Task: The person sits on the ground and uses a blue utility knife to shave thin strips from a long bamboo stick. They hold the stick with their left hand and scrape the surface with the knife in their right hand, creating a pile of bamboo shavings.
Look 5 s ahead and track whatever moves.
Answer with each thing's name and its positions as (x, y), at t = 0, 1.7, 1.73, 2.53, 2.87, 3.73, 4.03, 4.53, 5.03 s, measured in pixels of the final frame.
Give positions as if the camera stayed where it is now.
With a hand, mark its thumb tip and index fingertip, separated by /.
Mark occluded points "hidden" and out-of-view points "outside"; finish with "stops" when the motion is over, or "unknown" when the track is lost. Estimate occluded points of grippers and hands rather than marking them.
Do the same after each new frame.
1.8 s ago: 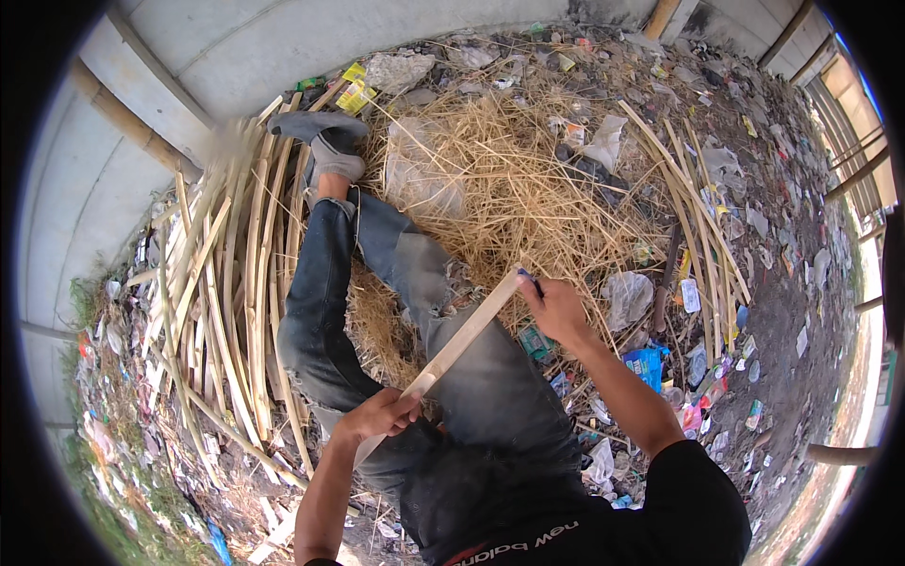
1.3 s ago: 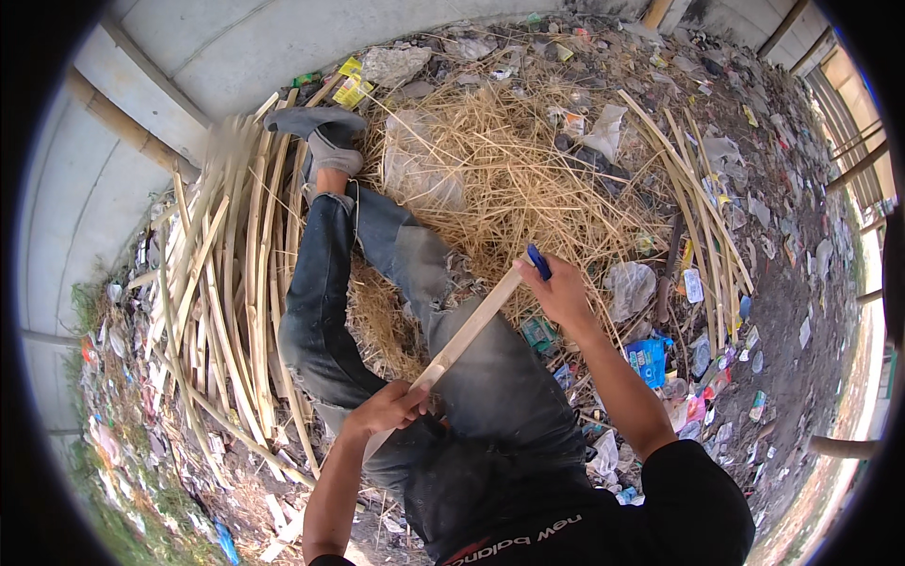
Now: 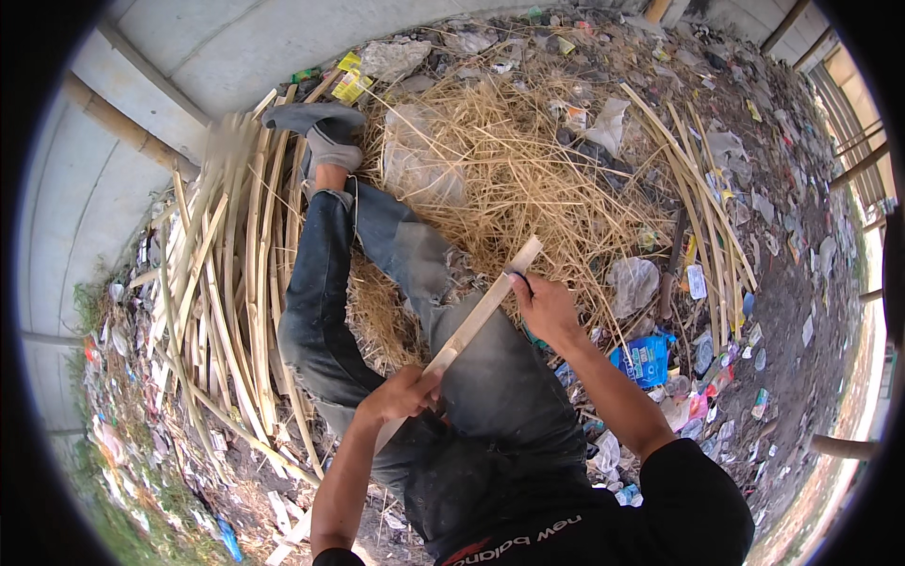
left hand: (441, 370)/(431, 399) (452, 359)/(439, 389) (452, 359)/(439, 389) (450, 364)/(437, 395) (449, 359)/(437, 389) (452, 365)/(439, 394) (452, 364)/(437, 394) (455, 355)/(442, 385) (456, 356)/(443, 385)
right hand: (518, 274)/(528, 285) (526, 282)/(529, 259) (526, 284)/(528, 259) (517, 285)/(517, 267) (515, 291)/(513, 272) (499, 286)/(507, 285) (503, 286)/(509, 280) (512, 292)/(513, 271) (516, 283)/(516, 262)

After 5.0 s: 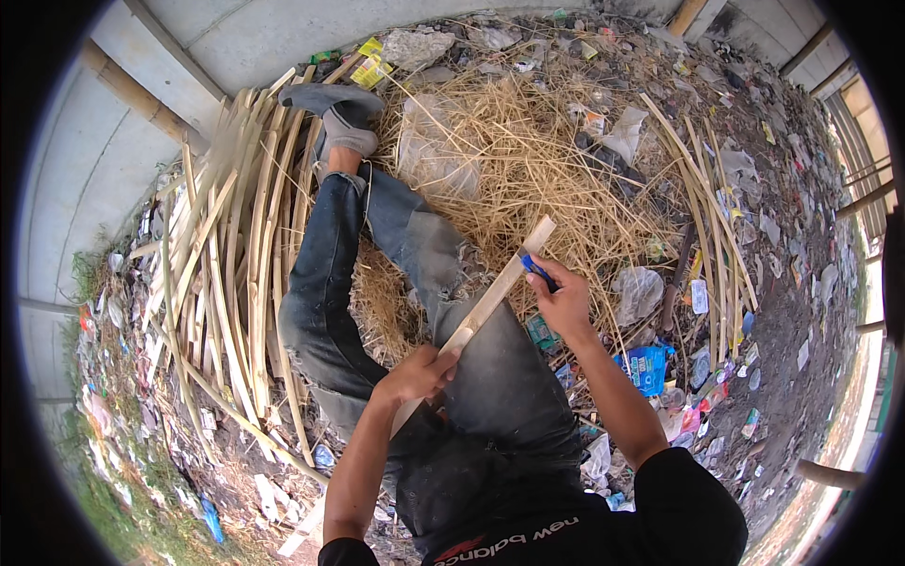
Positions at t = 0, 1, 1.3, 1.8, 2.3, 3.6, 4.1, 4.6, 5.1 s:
long flat bamboo stick: (451, 347) (452, 349) (453, 351) (457, 343) (461, 339) (464, 340) stops
blue utility knife: (539, 273) (501, 320) (503, 323) (491, 311) (526, 290) (505, 310) (517, 306) (548, 263) (547, 267)
left hand: (459, 351)/(444, 380) (459, 348)/(446, 380) (460, 352)/(447, 382) (464, 350)/(446, 374) (465, 347)/(449, 373) (467, 355)/(444, 365) stops
right hand: (525, 283)/(527, 262) (496, 325)/(488, 303) (495, 330)/(487, 310) (473, 315)/(489, 316) (514, 291)/(521, 272) (481, 322)/(497, 319) (490, 321)/(514, 322) (529, 264)/(543, 274) (537, 265)/(549, 280)

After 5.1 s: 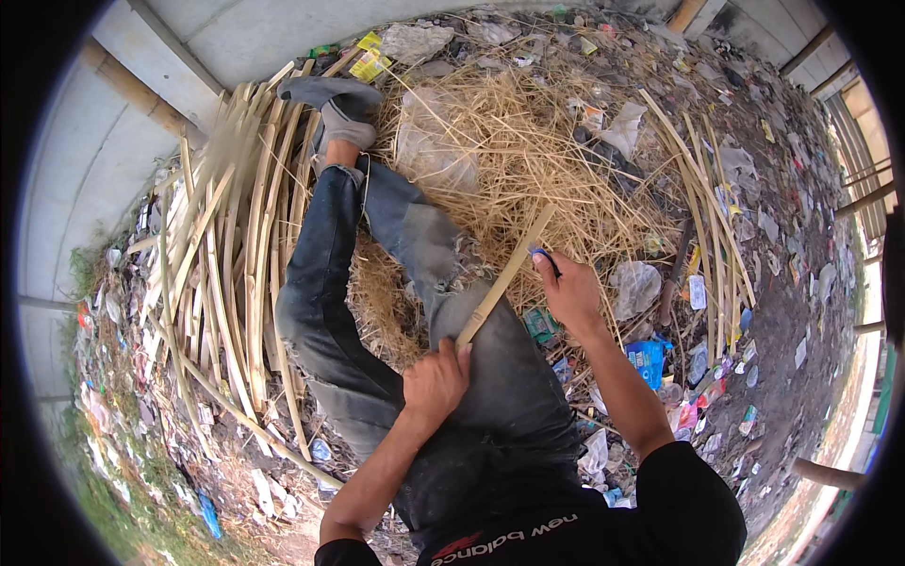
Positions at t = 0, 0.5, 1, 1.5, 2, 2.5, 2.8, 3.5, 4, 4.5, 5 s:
long flat bamboo stick: (467, 334) (466, 336) (466, 334) (467, 331) (468, 332) (468, 331) (468, 331) (467, 325) (465, 327) (437, 368) (447, 357)
blue utility knife: (544, 259) (511, 303) (509, 309) (508, 304) (504, 312) (503, 319) (506, 310) (513, 286) (509, 296) (495, 317) (522, 284)
left hand: (464, 348)/(447, 353) (465, 347)/(448, 352) (464, 348)/(446, 357) (469, 348)/(448, 356) (470, 347)/(448, 355) (470, 346)/(449, 353) (468, 344)/(451, 350) (456, 337)/(447, 353) (451, 340)/(445, 353) (422, 401)/(417, 376) (437, 383)/(435, 362)
right hand: (535, 257)/(546, 272) (507, 304)/(521, 311) (493, 309)/(514, 319) (503, 314)/(520, 332) (488, 314)/(509, 323) (484, 324)/(506, 324) (505, 329)/(529, 347) (499, 287)/(508, 282) (493, 304)/(513, 314) (484, 318)/(502, 325) (509, 281)/(519, 296)

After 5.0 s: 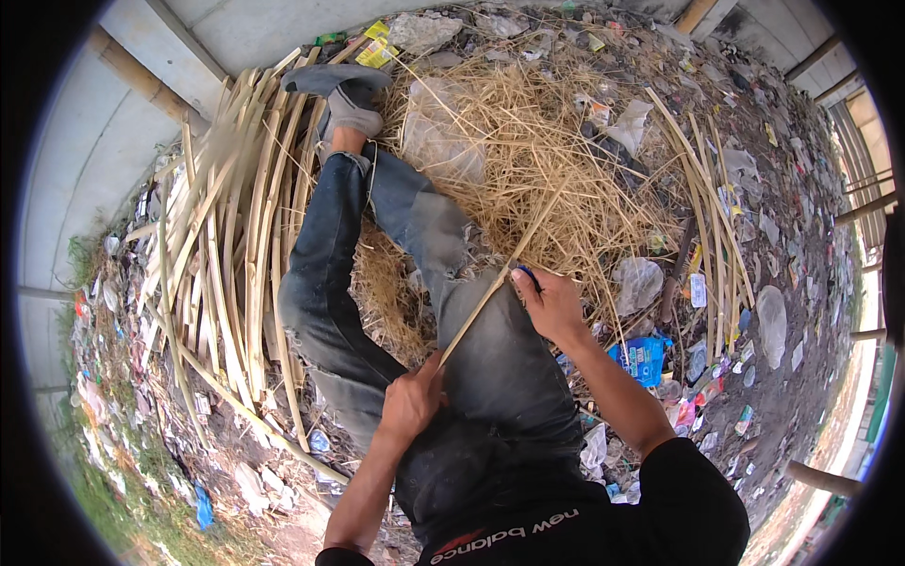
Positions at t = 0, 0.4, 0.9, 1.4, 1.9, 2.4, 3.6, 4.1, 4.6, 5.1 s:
long flat bamboo stick: (451, 348) (458, 338) (466, 324) (459, 331) (463, 324) (462, 328) (473, 307) (473, 310) (472, 309) (478, 305)
blue utility knife: (527, 276) (510, 295) (497, 314) (524, 275) (523, 269) (506, 287) (537, 247) (534, 266) (540, 255) (490, 322)
left hand: (440, 375)/(438, 353) (449, 358)/(447, 340) (457, 347)/(450, 340) (404, 419)/(400, 400) (409, 411)/(407, 397) (411, 404)/(409, 404) (436, 365)/(433, 348) (411, 387)/(412, 366) (418, 382)/(418, 365) (427, 376)/(429, 363)
right hand: (515, 273)/(524, 288) (499, 295)/(515, 304) (480, 322)/(498, 320) (513, 270)/(523, 279) (517, 266)/(525, 279) (499, 288)/(511, 301) (512, 242)/(528, 265) (529, 263)/(539, 271) (531, 252)/(537, 263) (482, 324)/(505, 328)

